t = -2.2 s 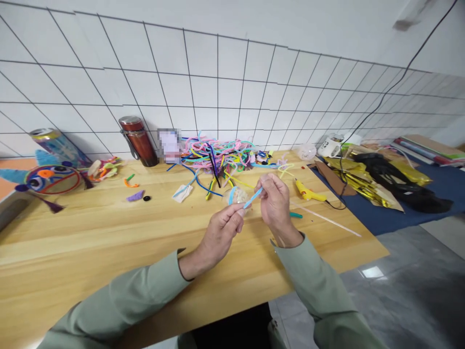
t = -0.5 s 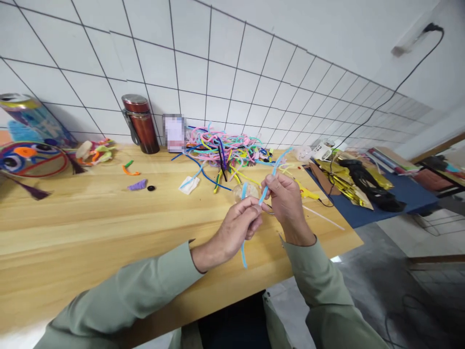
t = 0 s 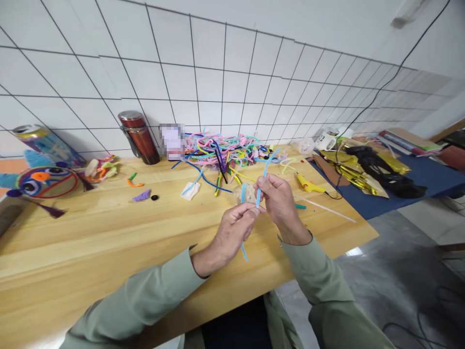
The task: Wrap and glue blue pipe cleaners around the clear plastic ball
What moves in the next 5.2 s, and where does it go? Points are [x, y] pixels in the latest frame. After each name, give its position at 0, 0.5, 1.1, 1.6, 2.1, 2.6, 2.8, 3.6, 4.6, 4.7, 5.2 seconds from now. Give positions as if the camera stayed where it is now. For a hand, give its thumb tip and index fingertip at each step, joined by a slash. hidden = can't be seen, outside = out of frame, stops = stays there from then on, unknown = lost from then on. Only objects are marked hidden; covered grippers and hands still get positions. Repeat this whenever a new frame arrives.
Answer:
light blue pipe cleaner: [258, 201] [279, 217] [260, 228] [243, 223] [233, 224] [241, 248] [232, 240] [242, 228] stops
green-handled needle-nose pliers: [298, 207] [298, 207] [285, 213] [304, 214] [298, 212] [274, 208] [263, 209] [281, 216] [268, 228] stops
left hand: [261, 207]/[264, 215] [287, 218]/[277, 225] [267, 225]/[258, 232] [240, 214]/[238, 223] [233, 213]/[229, 222] [262, 245]/[262, 246] [251, 231]/[250, 241] [246, 228]/[243, 228] [248, 232]/[248, 234] stops
right hand: [257, 176]/[256, 190] [275, 195]/[272, 208] [289, 223]/[285, 207] [307, 220]/[299, 211] [299, 223]/[275, 219] [277, 213]/[259, 195] [265, 213]/[251, 196] [278, 228]/[272, 213] [276, 231]/[266, 219] stops

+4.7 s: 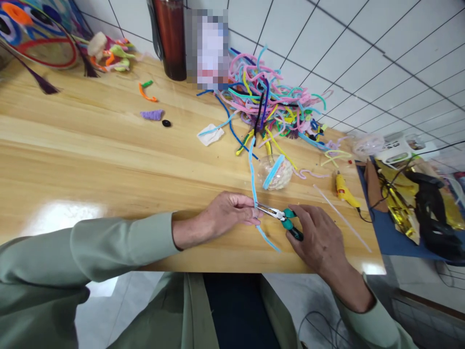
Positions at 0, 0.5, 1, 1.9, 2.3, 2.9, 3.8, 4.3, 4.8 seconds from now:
light blue pipe cleaner: [256, 204] [258, 205] [257, 207] [254, 209] [253, 215] [253, 225] [251, 223] [250, 224] [250, 218]
green-handled needle-nose pliers: [283, 216] [284, 214] [284, 216] [278, 218] [277, 222] [295, 220] [280, 225] stops
left hand: [265, 215]/[262, 215] [266, 217]/[263, 218] [265, 221]/[261, 222] [258, 214]/[250, 228] [256, 224]/[243, 237] [259, 234]/[257, 243] [259, 226]/[259, 235] [259, 226]/[261, 233] [255, 226]/[256, 230]
right hand: [290, 224]/[286, 207] [290, 222]/[287, 206] [289, 221]/[286, 207] [283, 218]/[281, 208] [281, 222]/[277, 211] [289, 226]/[286, 228] [285, 226]/[280, 212] [285, 225]/[281, 213] [283, 226]/[280, 221]

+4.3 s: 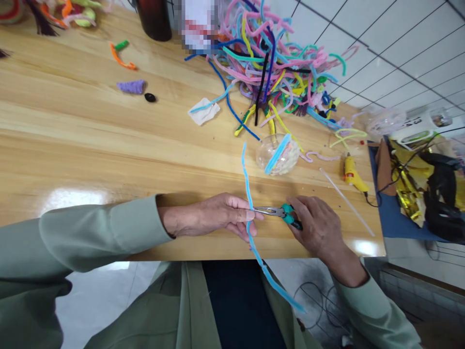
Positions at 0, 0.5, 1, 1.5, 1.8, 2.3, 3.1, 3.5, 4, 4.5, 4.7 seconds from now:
light blue pipe cleaner: [251, 213] [250, 207] [253, 213] [255, 225] [246, 206] [240, 197] [225, 183] [220, 168] [241, 188] [245, 191] [246, 192]
green-handled needle-nose pliers: [282, 212] [281, 213] [279, 229] [275, 248] [268, 234] [272, 222] [272, 217] [269, 221] [281, 216] [271, 218] [271, 218]
left hand: [261, 216]/[262, 222] [256, 214]/[257, 218] [266, 226]/[245, 240] [269, 244]/[266, 258] [262, 215]/[236, 225] [262, 204]/[238, 213] [259, 191]/[255, 184] [245, 165]/[236, 174] [246, 195]/[250, 200] [230, 209]/[249, 202] [231, 209]/[253, 197]
right hand: [288, 212]/[284, 200] [286, 213]/[283, 208] [285, 234]/[278, 233] [280, 272]/[270, 266] [266, 241]/[264, 238] [274, 226]/[270, 225] [272, 220]/[270, 215] [267, 228]/[262, 219] [282, 216]/[276, 201] stops

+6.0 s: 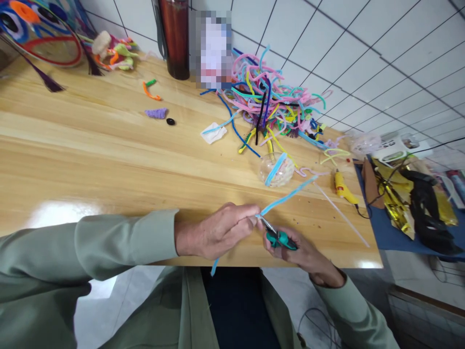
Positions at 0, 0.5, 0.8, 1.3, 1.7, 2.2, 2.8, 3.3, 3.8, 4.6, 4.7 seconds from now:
light blue pipe cleaner: [260, 214] [247, 193] [246, 189] [240, 187] [239, 187] [239, 187] [238, 188] [238, 186] [238, 187] [257, 200] [272, 199]
green-handled needle-nose pliers: [275, 235] [306, 214] [320, 209] [325, 204] [331, 211] stops
left hand: [256, 219]/[256, 230] [251, 198]/[256, 205] [247, 189]/[250, 203] [247, 189]/[247, 195] [245, 190]/[244, 196] [245, 190]/[244, 196] [246, 190]/[243, 197] [244, 188]/[241, 195] [244, 190]/[242, 196] [265, 205]/[262, 214] [267, 204]/[266, 218]
right hand: [272, 250]/[271, 249] [292, 229]/[286, 220] [304, 221]/[300, 213] [313, 207]/[321, 197] [304, 188]/[303, 190] [310, 189]/[304, 191] [315, 183]/[316, 185] [357, 155]/[350, 159] [293, 183]/[289, 183] [287, 203]/[269, 194] [291, 193]/[271, 194]

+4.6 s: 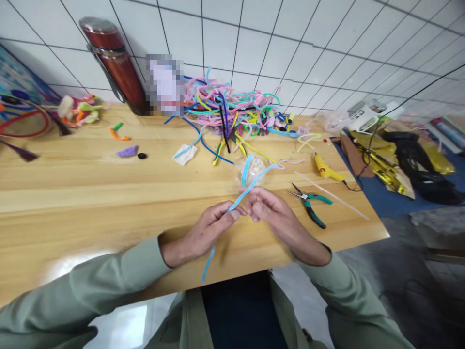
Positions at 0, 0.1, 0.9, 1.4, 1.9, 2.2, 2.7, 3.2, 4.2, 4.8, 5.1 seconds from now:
light blue pipe cleaner: [232, 207] [242, 204] [279, 189] [280, 189] [271, 178] [269, 177] [269, 179] [255, 168] [254, 136] [248, 143] [245, 147]
green-handled needle-nose pliers: [304, 197] [304, 197] [304, 197] [304, 197] [304, 197] [304, 197] [304, 197] [306, 201] [278, 192] [283, 196] [280, 201]
left hand: [239, 211]/[243, 219] [239, 210]/[247, 223] [251, 214]/[242, 226] [248, 216]/[244, 230] [247, 224]/[238, 223] [245, 221]/[242, 226] [251, 220]/[248, 230] [240, 208]/[242, 211] [253, 183]/[249, 193] [255, 188]/[251, 199] [252, 186]/[249, 198]
right hand: [252, 205]/[241, 199] [250, 195]/[241, 199] [263, 194]/[260, 196] [254, 203]/[256, 206] [254, 205]/[260, 214] [251, 208]/[257, 216] [261, 212]/[260, 207] [306, 211]/[312, 194] [281, 200]/[283, 183] [285, 201]/[283, 189] [282, 209]/[277, 208]

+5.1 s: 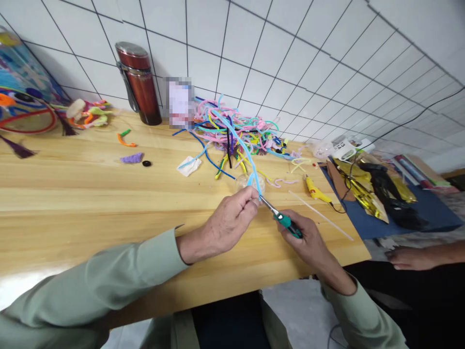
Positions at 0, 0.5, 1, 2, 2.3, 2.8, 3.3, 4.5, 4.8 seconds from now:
light blue pipe cleaner: [254, 167] [270, 165] [273, 172] [273, 169] [270, 172] [276, 181] [282, 168] [276, 173] [278, 180]
green-handled needle-nose pliers: [280, 217] [284, 219] [279, 213] [276, 215] [273, 219] [296, 192] [281, 217] [271, 225] [272, 228]
left hand: [258, 202]/[254, 213] [262, 203]/[255, 214] [259, 201]/[254, 209] [261, 199]/[254, 214] [264, 198]/[251, 214] [258, 200]/[256, 212] [254, 194]/[261, 201] [267, 201]/[261, 199] [265, 201]/[255, 211]
right hand: [280, 225]/[275, 224] [283, 232]/[281, 233] [283, 221]/[278, 211] [275, 225]/[274, 215] [270, 237]/[264, 229] [284, 205]/[285, 201] [274, 234]/[268, 221] [270, 245]/[261, 232] [279, 256]/[263, 246]

